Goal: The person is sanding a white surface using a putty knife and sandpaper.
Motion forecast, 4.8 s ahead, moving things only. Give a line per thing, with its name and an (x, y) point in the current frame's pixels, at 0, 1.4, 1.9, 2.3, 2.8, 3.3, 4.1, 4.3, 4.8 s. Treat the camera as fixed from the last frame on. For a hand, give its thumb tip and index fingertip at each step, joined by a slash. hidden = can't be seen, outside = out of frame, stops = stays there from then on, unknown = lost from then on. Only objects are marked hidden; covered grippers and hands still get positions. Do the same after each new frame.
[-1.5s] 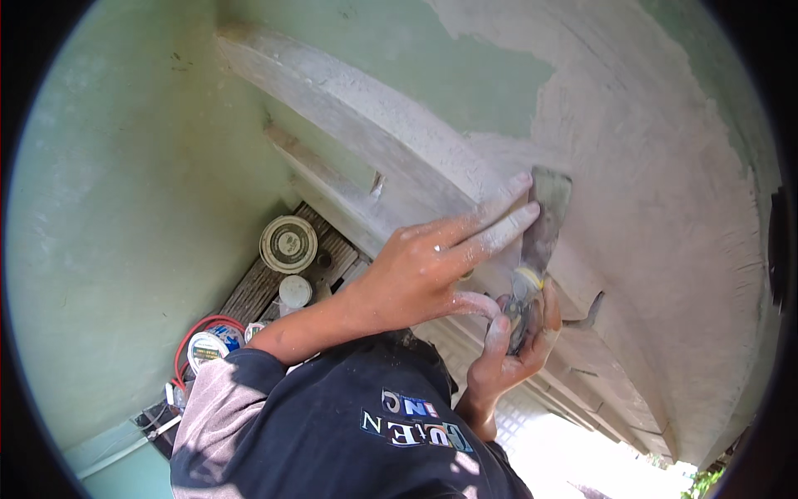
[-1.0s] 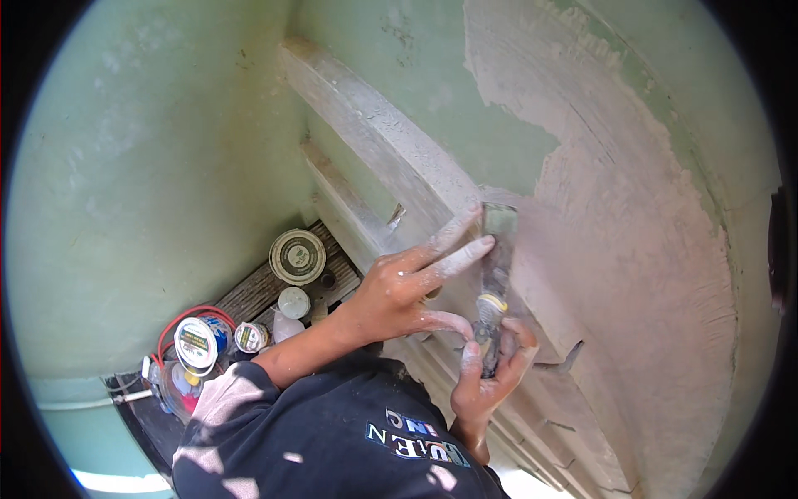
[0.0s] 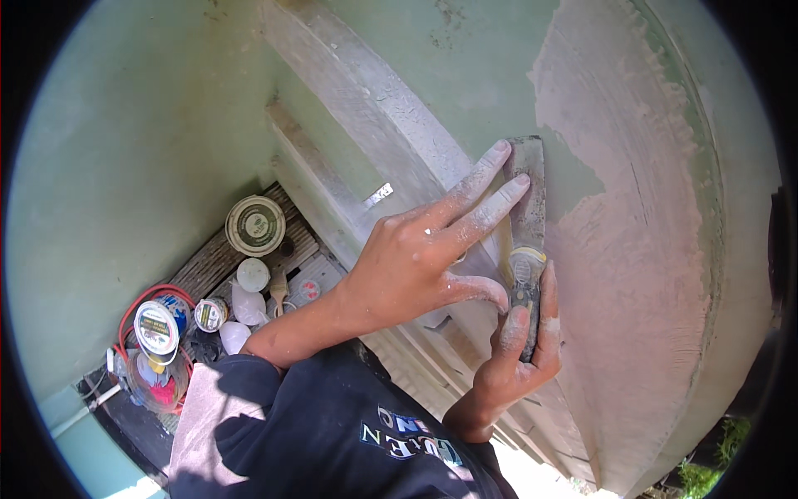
putty knife with gray and yellow handle: (527, 246) (529, 223) (517, 208) (516, 181) (509, 207) (495, 217) (516, 178) (501, 199) (509, 186)
left hand: (497, 304)/(525, 188) (487, 278)/(515, 151) (475, 260)/(507, 130) (467, 239)/(503, 107) (459, 257)/(501, 136) (448, 268)/(496, 145) (449, 236)/(512, 106) (441, 248)/(495, 120) (444, 252)/(499, 115)
right hand: (519, 309)/(546, 267) (524, 297)/(545, 255) (502, 282)/(523, 241) (499, 259)/(524, 217) (488, 282)/(515, 243) (478, 283)/(499, 244) (487, 253)/(514, 218) (478, 269)/(496, 230) (478, 263)/(502, 226)

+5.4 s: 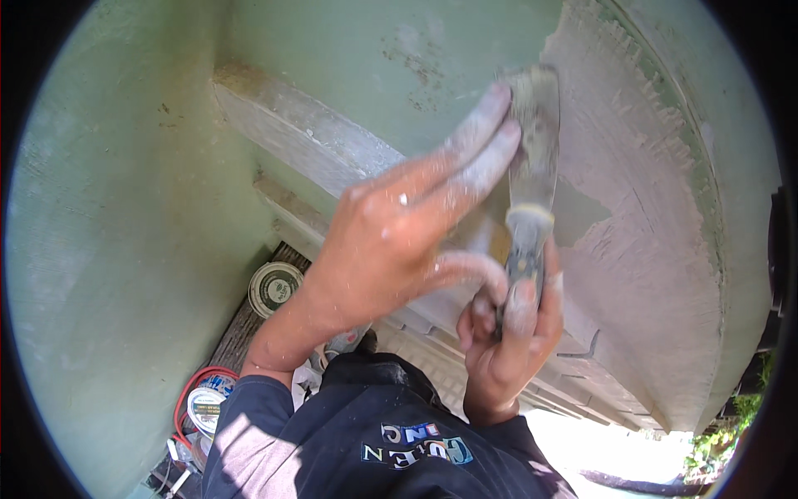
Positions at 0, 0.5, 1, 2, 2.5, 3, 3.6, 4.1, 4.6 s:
putty knife with gray and yellow handle: (531, 202) (519, 185) (539, 167) (522, 202) (524, 212) (516, 203) (519, 161) (513, 178) (510, 175)
small folded piece of sandpaper: hidden hidden (444, 194) (426, 218) (433, 227) (426, 222) (423, 182) (429, 198) (422, 193)
left hand: (490, 289)/(512, 148) (479, 263)/(497, 124) (495, 270)/(517, 105) (476, 281)/(505, 136) (478, 280)/(509, 144) (472, 279)/(503, 139) (481, 256)/(497, 93) (487, 263)/(505, 113) (484, 256)/(499, 111)
right hand: (519, 287)/(528, 233) (515, 265)/(517, 211) (529, 261)/(536, 204) (492, 290)/(523, 229) (497, 289)/(527, 231) (491, 280)/(521, 221) (511, 241)/(518, 187) (510, 255)/(508, 200) (513, 251)/(505, 196)

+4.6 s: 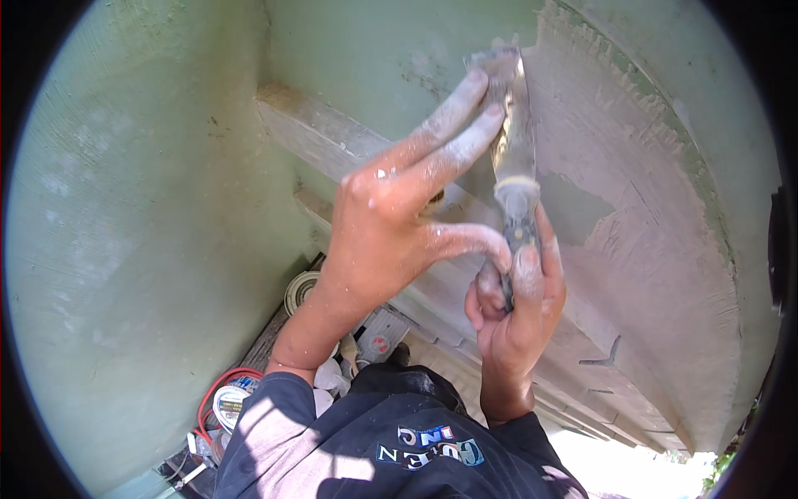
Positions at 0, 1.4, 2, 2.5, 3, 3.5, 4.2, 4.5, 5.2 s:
putty knife with gray and yellow handle: (516, 178) (512, 199) (527, 149) (527, 155) (519, 177) (510, 197) (518, 149) (500, 160) (499, 190)
small folded piece of sandpaper: (435, 197) hidden (425, 173) (426, 185) (430, 216) (426, 227) (426, 185) (411, 186) (412, 216)
left hand: (495, 256)/(498, 120) (486, 253)/(493, 146) (497, 229)/(497, 98) (499, 237)/(498, 102) (498, 254)/(502, 133) (491, 258)/(498, 150) (482, 226)/(489, 99) (471, 237)/(482, 115) (476, 246)/(489, 138)
right hand: (522, 249)/(518, 201) (514, 259)/(517, 213) (542, 233)/(528, 176) (532, 233)/(530, 178) (527, 242)/(522, 193) (518, 257)/(511, 207) (519, 226)/(512, 179) (511, 234)/(494, 188) (504, 246)/(496, 198)

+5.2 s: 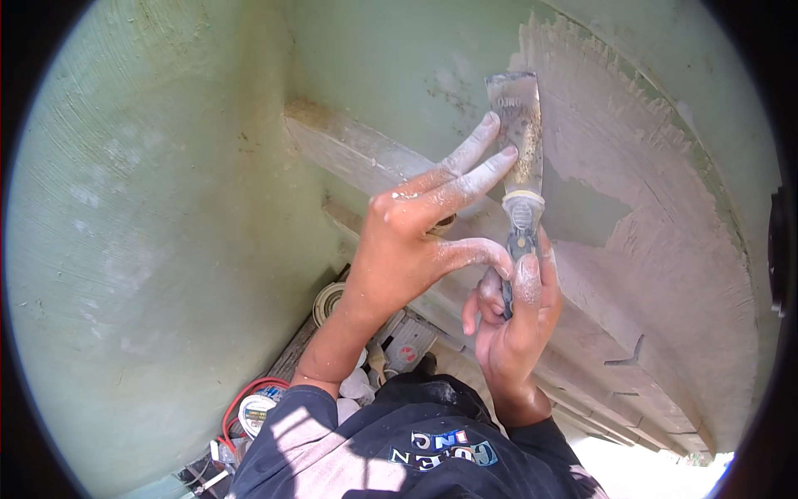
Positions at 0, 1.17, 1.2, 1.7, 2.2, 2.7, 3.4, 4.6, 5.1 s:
putty knife with gray and yellow handle: (524, 195) (534, 158) (530, 168) (541, 160) (519, 276) (499, 326) (557, 390) (589, 379) (600, 359)
small folded piece of sandpaper: (443, 223) (450, 206) (449, 217) (462, 211) (433, 315) (501, 162) hidden (547, 415) (552, 386)
left hand: (503, 250)/(511, 146) (508, 227)/(512, 135) (509, 232)/(513, 141) (522, 232)/(521, 133) (487, 312)/(491, 256) (505, 164)/(531, 90) (480, 359)/(476, 343) (578, 415)/(577, 375) (581, 400)/(599, 341)
right hand: (530, 249)/(520, 203) (547, 230)/(528, 185) (547, 232)/(528, 188) (557, 225)/(536, 181) (526, 323)/(527, 284) (513, 362)/(512, 336) (566, 411)/(567, 397) (592, 414)/(602, 385) (597, 394)/(613, 361)

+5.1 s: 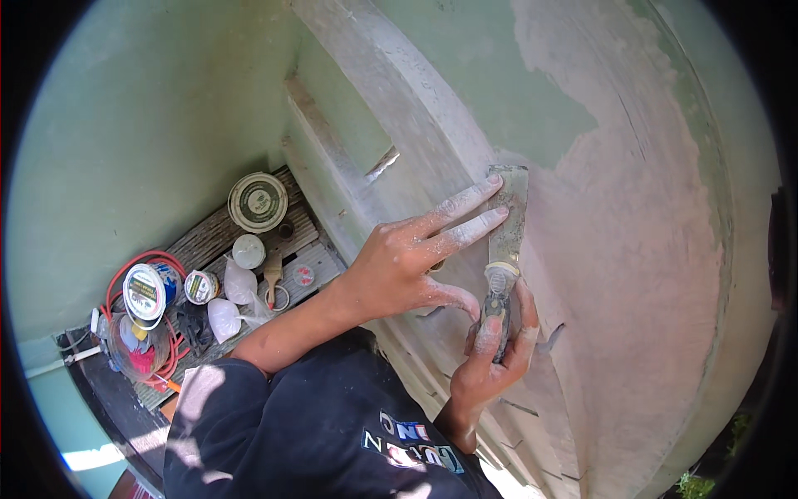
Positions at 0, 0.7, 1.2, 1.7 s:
putty knife with gray and yellow handle: (503, 262) (532, 218) (517, 264) (504, 262)
left hand: (471, 314)/(503, 212) (478, 279)/(526, 168) (461, 303)/(517, 195) (453, 294)/(505, 189)
right hand: (493, 318)/(520, 284) (513, 296)/(543, 265) (498, 345)/(534, 315) (479, 328)/(523, 302)

